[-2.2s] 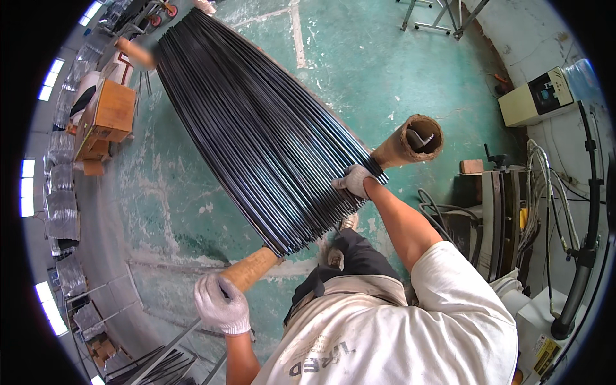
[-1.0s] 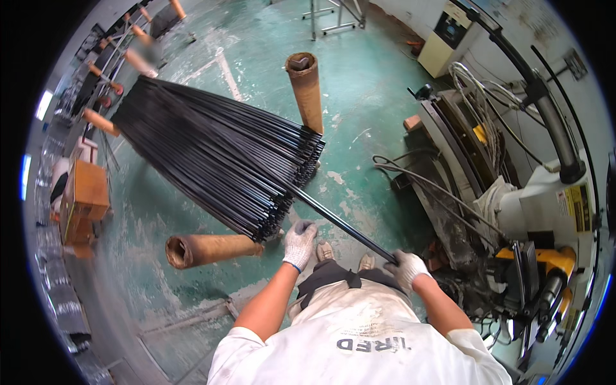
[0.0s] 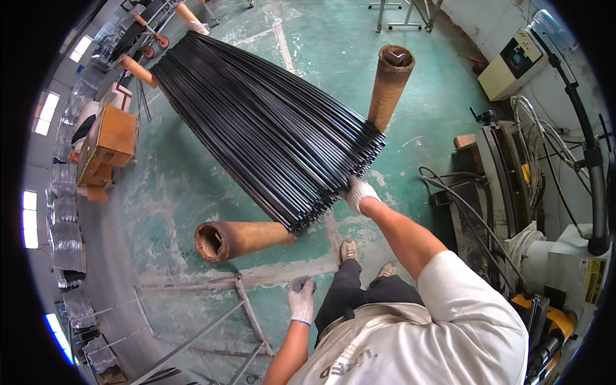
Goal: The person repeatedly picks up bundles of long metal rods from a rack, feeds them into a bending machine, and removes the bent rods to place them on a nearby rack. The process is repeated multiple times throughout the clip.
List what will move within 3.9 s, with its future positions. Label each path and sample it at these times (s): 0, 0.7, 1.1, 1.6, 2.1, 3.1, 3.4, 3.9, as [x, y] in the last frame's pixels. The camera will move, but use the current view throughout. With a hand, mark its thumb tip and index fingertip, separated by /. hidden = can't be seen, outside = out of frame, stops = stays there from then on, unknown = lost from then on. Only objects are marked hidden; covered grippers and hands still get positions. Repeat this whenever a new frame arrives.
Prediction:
bundle of long black metal rods: [289, 137] [395, 261] [462, 322] [513, 327] [520, 312] [517, 326] [520, 342] [527, 343]
left hand: [309, 280]/[309, 279] [340, 177]/[349, 184] [438, 189]/[446, 192] [569, 258]/[568, 248] [576, 285]/[576, 269] [569, 195]/[566, 198] [560, 210]/[558, 214] [551, 202]/[548, 206]
right hand: [343, 195]/[350, 187] [427, 314]/[432, 307] [465, 376]/[474, 372] [478, 362]/[481, 360] [486, 338]/[488, 334] [491, 358]/[494, 353] [506, 369]/[507, 368] [523, 369]/[525, 363]

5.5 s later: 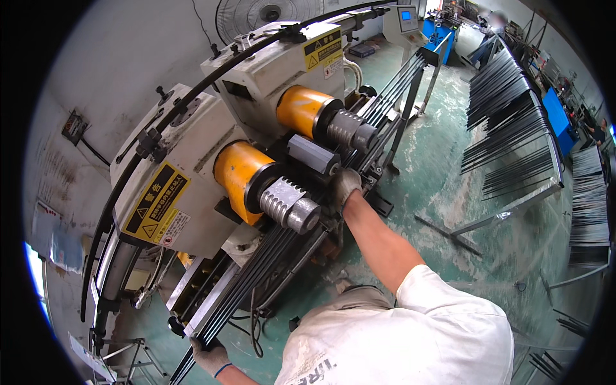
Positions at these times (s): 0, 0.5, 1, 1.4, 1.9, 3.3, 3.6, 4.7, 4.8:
bundle of long black metal rods: [316, 197] [312, 196] [319, 194] [317, 205] [305, 218] [265, 261] [294, 233] [323, 215] [323, 215]
left hand: [187, 337]/[190, 332] [174, 351]/[177, 345] [185, 341]/[186, 335] [202, 325]/[206, 316] [192, 369]/[193, 356] [167, 382]/[166, 372] [170, 383]/[169, 375] outside/[196, 384] outside/[218, 383]
right hand: [331, 190]/[331, 183] [320, 184]/[321, 174] [327, 169]/[322, 167] [347, 150]/[339, 163] [371, 170]/[359, 173] [350, 260]/[350, 268] [357, 270]/[361, 276] [342, 286]/[351, 289] [346, 280]/[354, 281]

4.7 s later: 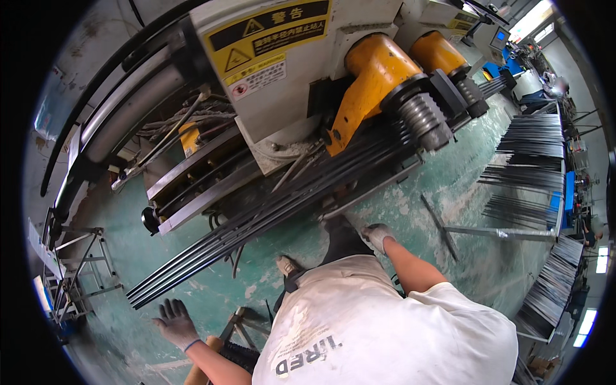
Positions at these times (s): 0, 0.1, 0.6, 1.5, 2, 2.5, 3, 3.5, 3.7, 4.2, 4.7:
bundle of long black metal rods: [390, 146] [390, 146] [390, 146] [390, 146] [401, 123] [439, 122] [442, 127] [438, 128] [439, 128] [437, 129] [428, 130]
left hand: [152, 318]/[161, 301] [176, 316]/[187, 302] [245, 254]/[254, 251] [172, 282]/[182, 256] [124, 260]/[115, 243] unknown
right hand: [362, 228]/[366, 234] [365, 223]/[369, 227] [390, 183]/[393, 186] [488, 102]/[489, 101] [469, 79]/[478, 69] [507, 38]/[523, 30] unknown

